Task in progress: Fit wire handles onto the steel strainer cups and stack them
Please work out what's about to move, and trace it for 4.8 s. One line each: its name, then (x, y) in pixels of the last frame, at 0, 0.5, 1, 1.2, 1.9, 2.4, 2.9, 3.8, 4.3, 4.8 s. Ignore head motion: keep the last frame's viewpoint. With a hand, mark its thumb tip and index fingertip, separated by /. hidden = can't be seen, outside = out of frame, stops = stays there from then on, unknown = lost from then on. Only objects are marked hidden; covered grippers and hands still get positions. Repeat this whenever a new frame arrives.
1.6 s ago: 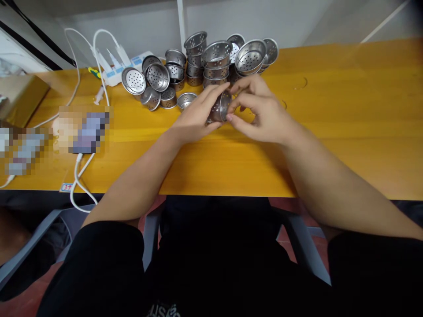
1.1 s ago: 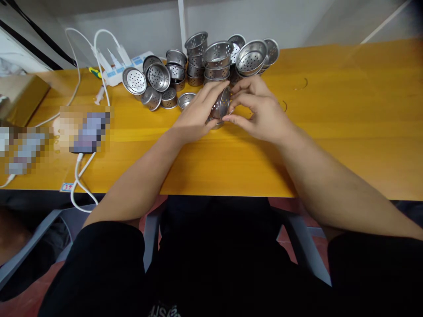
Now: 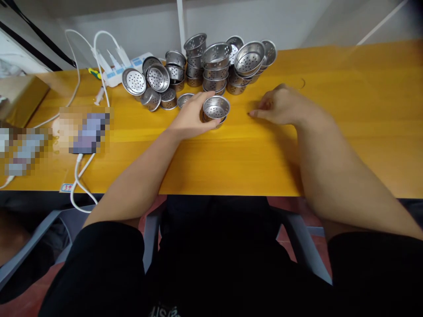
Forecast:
perforated steel strainer cup: (185, 101) (185, 101) (185, 101) (185, 101) (202, 90) (217, 98) (220, 101) (214, 96) (220, 98) (218, 101)
left hand: (218, 125)/(217, 95) (219, 127)/(219, 96) (219, 125)/(219, 96) (219, 130)/(218, 93) (210, 111)/(196, 60) (222, 117)/(223, 83) (214, 115)/(228, 84) (219, 108)/(211, 78) (222, 109)/(216, 86) (220, 114)/(215, 91)
right hand: (251, 114)/(257, 113) (221, 123)/(218, 111) (221, 124)/(222, 118) (222, 122)/(222, 117) (223, 119)/(222, 97) (216, 127)/(215, 120) (226, 108)/(229, 111) (243, 114)/(253, 109) (227, 111)/(226, 102) (224, 119)/(223, 107)

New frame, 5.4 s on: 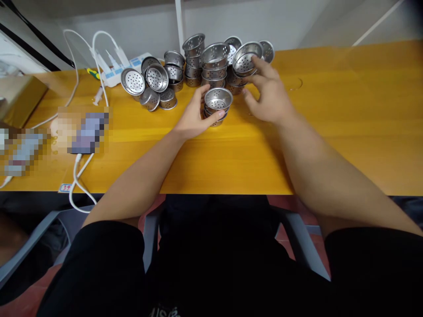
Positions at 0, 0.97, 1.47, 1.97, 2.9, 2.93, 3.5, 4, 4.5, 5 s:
perforated steel strainer cup: (247, 59) (219, 87) (219, 91) (221, 94) (215, 87) (216, 88) (219, 91) (220, 91) (216, 87) (223, 86)
left hand: (221, 115)/(212, 83) (218, 110)/(218, 64) (216, 110)/(225, 67) (215, 110)/(228, 71) (213, 103)/(201, 66) (214, 103)/(202, 66) (218, 105)/(210, 70) (219, 105)/(217, 73) (216, 102)/(204, 69) (214, 105)/(207, 94)
right hand: (237, 95)/(239, 87) (220, 116)/(212, 94) (223, 116)/(223, 106) (229, 109)/(235, 107) unknown

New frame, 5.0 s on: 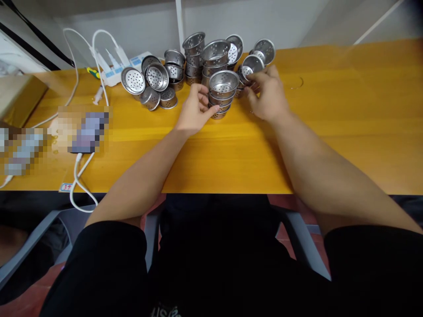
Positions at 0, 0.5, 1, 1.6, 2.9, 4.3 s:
perforated steel strainer cup: (219, 108) (229, 104) stops
perforated steel strainer cup: (221, 100) (231, 97) stops
perforated steel strainer cup: (223, 85) (236, 82) stops
perforated steel strainer cup: (251, 69) (278, 38) (216, 97) (221, 97) (208, 85) (238, 69)
perforated steel strainer cup: (217, 115) (226, 111) stops
left hand: (215, 104)/(207, 94) (217, 113)/(218, 108) (219, 114)/(221, 71) (212, 116)/(224, 80) (217, 100)/(203, 69) (225, 115)/(225, 80)
right hand: (237, 83)/(239, 81) (270, 57)/(266, 55) (213, 122)/(214, 109) (217, 109)/(216, 99) (253, 85)/(264, 89) (242, 82)/(233, 72)

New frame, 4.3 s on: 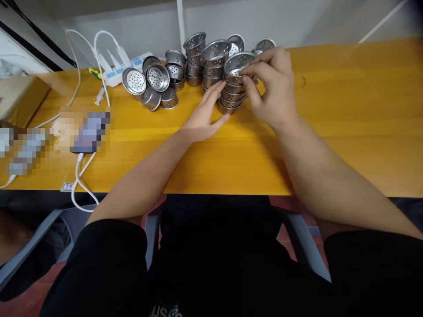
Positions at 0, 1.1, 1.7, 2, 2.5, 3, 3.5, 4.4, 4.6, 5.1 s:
perforated steel strainer cup: (169, 99) hidden (197, 107) (199, 105) (207, 102) (209, 106) (209, 110) (214, 122) (215, 118) (215, 117)
perforated steel strainer cup: (158, 77) (158, 77) (158, 77) (158, 77) (158, 77) (158, 77) (158, 77) (158, 77) (158, 77) (185, 94)
left hand: (226, 115)/(226, 80) (201, 105)/(198, 86) (198, 119)/(197, 103) (204, 114)/(200, 99) (195, 73)/(209, 98) (203, 75)/(209, 104) (217, 100)/(212, 104) (216, 137)/(218, 115) (210, 132)/(213, 110) (192, 99)/(186, 75)
right hand: (243, 82)/(234, 72) (233, 98)/(242, 51) (243, 88)/(251, 54) (247, 86)/(253, 53) (205, 130)/(196, 104) (207, 128)/(203, 116) (208, 127)/(215, 119) (235, 139)/(241, 133) (244, 130)/(254, 124) (260, 106)/(261, 106)

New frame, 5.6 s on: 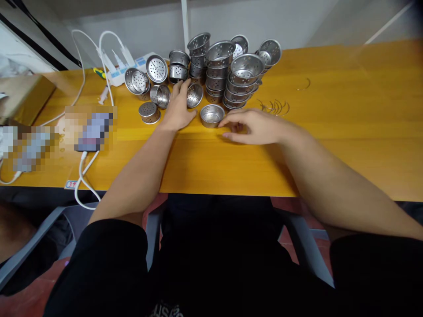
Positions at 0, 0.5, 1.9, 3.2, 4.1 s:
perforated steel strainer cup: (193, 95) (187, 91) (222, 105) (225, 101) (209, 103)
left hand: (197, 115)/(193, 82) (197, 102)/(183, 80) (226, 126)/(230, 88) (215, 117)/(235, 88) (214, 117)/(208, 94)
right hand: (222, 139)/(221, 133) (219, 131)/(213, 123) (223, 124)/(216, 118) (225, 113)/(235, 112) (223, 124)/(216, 103)

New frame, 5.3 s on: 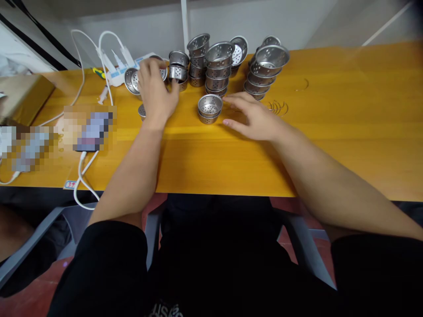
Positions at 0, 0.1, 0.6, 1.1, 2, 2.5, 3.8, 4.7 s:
perforated steel strainer cup: hidden hidden (181, 97) (197, 81) (222, 106) (221, 106) (210, 99) (210, 99)
left hand: (171, 88)/(170, 72) (167, 89)/(161, 75) (188, 100)/(184, 92) (205, 102)/(187, 54) (220, 128)/(233, 92) (219, 127)/(233, 91) (215, 112)/(208, 85) unknown
right hand: (221, 126)/(214, 100) (222, 126)/(215, 101) (224, 124)/(216, 100) (227, 115)/(220, 92) (220, 134)/(221, 120) (227, 121)/(222, 111) (225, 121)/(212, 99) (228, 116)/(218, 98)

